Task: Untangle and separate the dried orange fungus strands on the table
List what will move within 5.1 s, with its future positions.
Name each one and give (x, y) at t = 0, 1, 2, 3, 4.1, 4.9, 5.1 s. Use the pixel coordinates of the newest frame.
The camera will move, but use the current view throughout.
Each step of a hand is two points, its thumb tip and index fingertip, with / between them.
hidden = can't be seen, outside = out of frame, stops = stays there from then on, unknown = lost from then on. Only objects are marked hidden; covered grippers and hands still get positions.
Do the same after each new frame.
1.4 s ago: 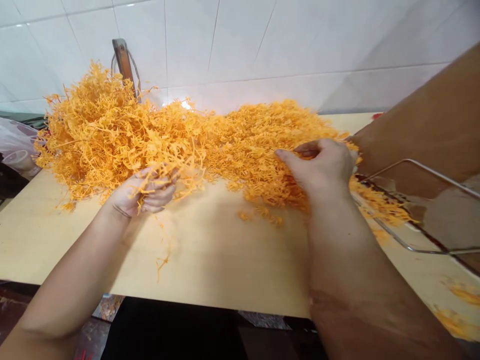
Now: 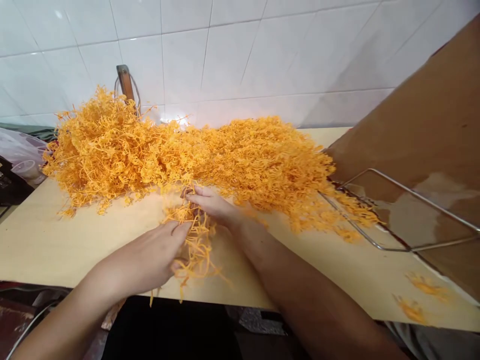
tangled bunch of orange strands: (193, 238) (196, 241) (214, 240) hidden (213, 233) (206, 234) (205, 234)
left hand: (175, 259)/(194, 232) (157, 319)/(184, 302) (189, 258)/(202, 255) (177, 147)/(170, 131) (181, 178)/(179, 169) (198, 199)/(190, 172) (194, 194)/(192, 189)
right hand: (183, 199)/(182, 196) (194, 197)/(194, 192) (193, 200)/(192, 190) unknown

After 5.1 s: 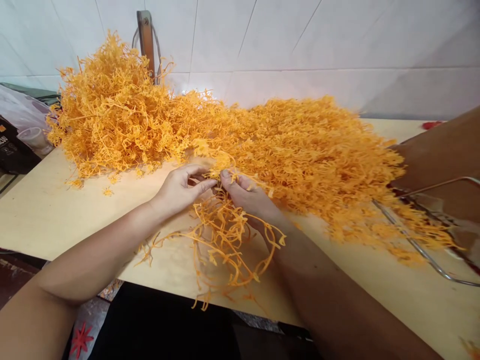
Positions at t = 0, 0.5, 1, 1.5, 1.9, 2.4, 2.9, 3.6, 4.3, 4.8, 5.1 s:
tangled bunch of orange strands: (223, 230) (229, 235) (232, 241) (245, 243) (246, 246) (237, 253) (226, 251) (228, 251) (260, 268) (251, 263) (249, 260)
left hand: (217, 183)/(214, 177) (209, 176)/(206, 181) (220, 175)/(209, 194) (201, 181)/(206, 186) (216, 178)/(211, 184) (213, 167)/(196, 182) (216, 191)/(203, 195) (216, 184)/(217, 193) (234, 204)/(209, 214) (201, 180)/(206, 180) (219, 185)/(218, 188)
right hand: (215, 174)/(209, 184) (218, 173)/(226, 194) (215, 176)/(224, 200) (234, 167)/(237, 205) (229, 166)/(235, 208) (210, 180)/(204, 212) (207, 179)/(209, 183) (216, 173)/(215, 176) (229, 165)/(236, 180) (217, 172)/(221, 183) (217, 172)/(222, 179)

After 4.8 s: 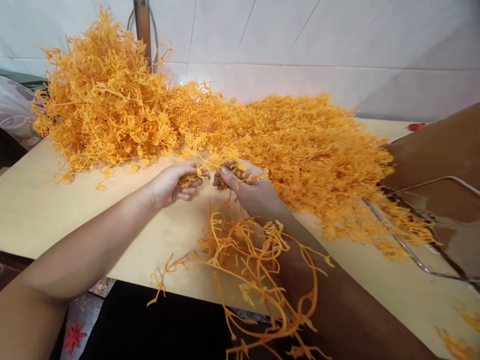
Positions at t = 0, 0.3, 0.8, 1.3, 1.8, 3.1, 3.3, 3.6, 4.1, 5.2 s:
tangled bunch of orange strands: (247, 260) (245, 258) (243, 261) (270, 254) (255, 263) (222, 250) (221, 249) (217, 252) (223, 252) (216, 258)
left hand: (198, 175)/(204, 175) (217, 181)/(216, 184) (219, 197)/(222, 205) (211, 222)/(211, 229) (206, 166)/(203, 173) (202, 166)/(205, 173) (207, 169)/(200, 179) (205, 173)/(201, 177) (203, 168)/(198, 175) (203, 163)/(204, 169)
right hand: (216, 167)/(219, 178) (216, 167)/(220, 174) (214, 171)/(226, 179) (233, 162)/(242, 171) (209, 183)/(213, 188) (211, 168)/(212, 177) (210, 172)/(213, 176) (198, 178)/(207, 183) (199, 179)/(209, 188) unknown

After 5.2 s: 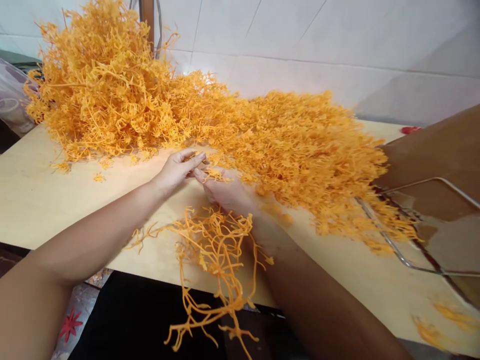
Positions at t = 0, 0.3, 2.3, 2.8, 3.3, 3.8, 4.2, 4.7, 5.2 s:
tangled bunch of orange strands: (214, 250) (215, 251) (215, 241) (214, 235) (212, 230) (210, 228) (215, 228) (245, 240) (242, 248)

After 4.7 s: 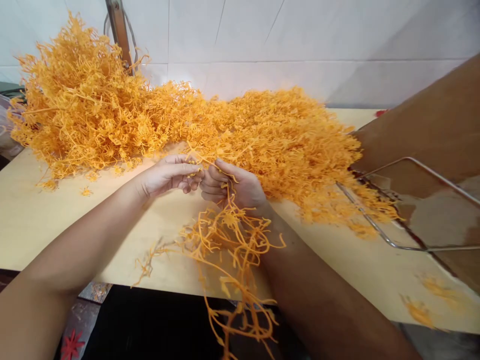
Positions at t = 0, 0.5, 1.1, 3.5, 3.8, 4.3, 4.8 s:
tangled bunch of orange strands: (227, 240) (228, 249) (227, 256) (190, 172) (193, 174) (193, 200) (187, 205)
left hand: (204, 170)/(200, 174) (188, 174)/(188, 179) (187, 170)/(198, 172) (194, 149)/(195, 150) (196, 155)/(197, 157) (202, 171)/(205, 170) (210, 165)/(206, 165)
right hand: (213, 153)/(230, 182) (198, 176)/(216, 193) (188, 183)/(203, 197) unknown

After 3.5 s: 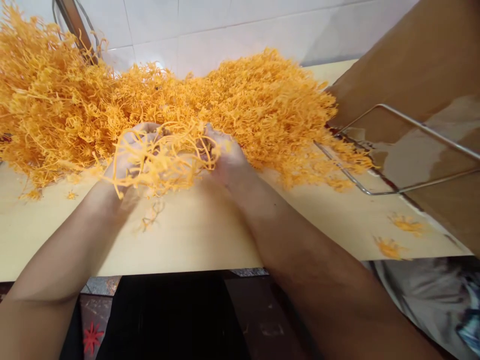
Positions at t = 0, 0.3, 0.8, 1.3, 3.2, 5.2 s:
tangled bunch of orange strands: (167, 160) (170, 162) (173, 187) (168, 192) (211, 125) hidden
left hand: (165, 136)/(167, 137) (169, 143)/(171, 145) (177, 157)/(181, 155) (182, 150)/(180, 151) (174, 161)/(169, 163) unknown

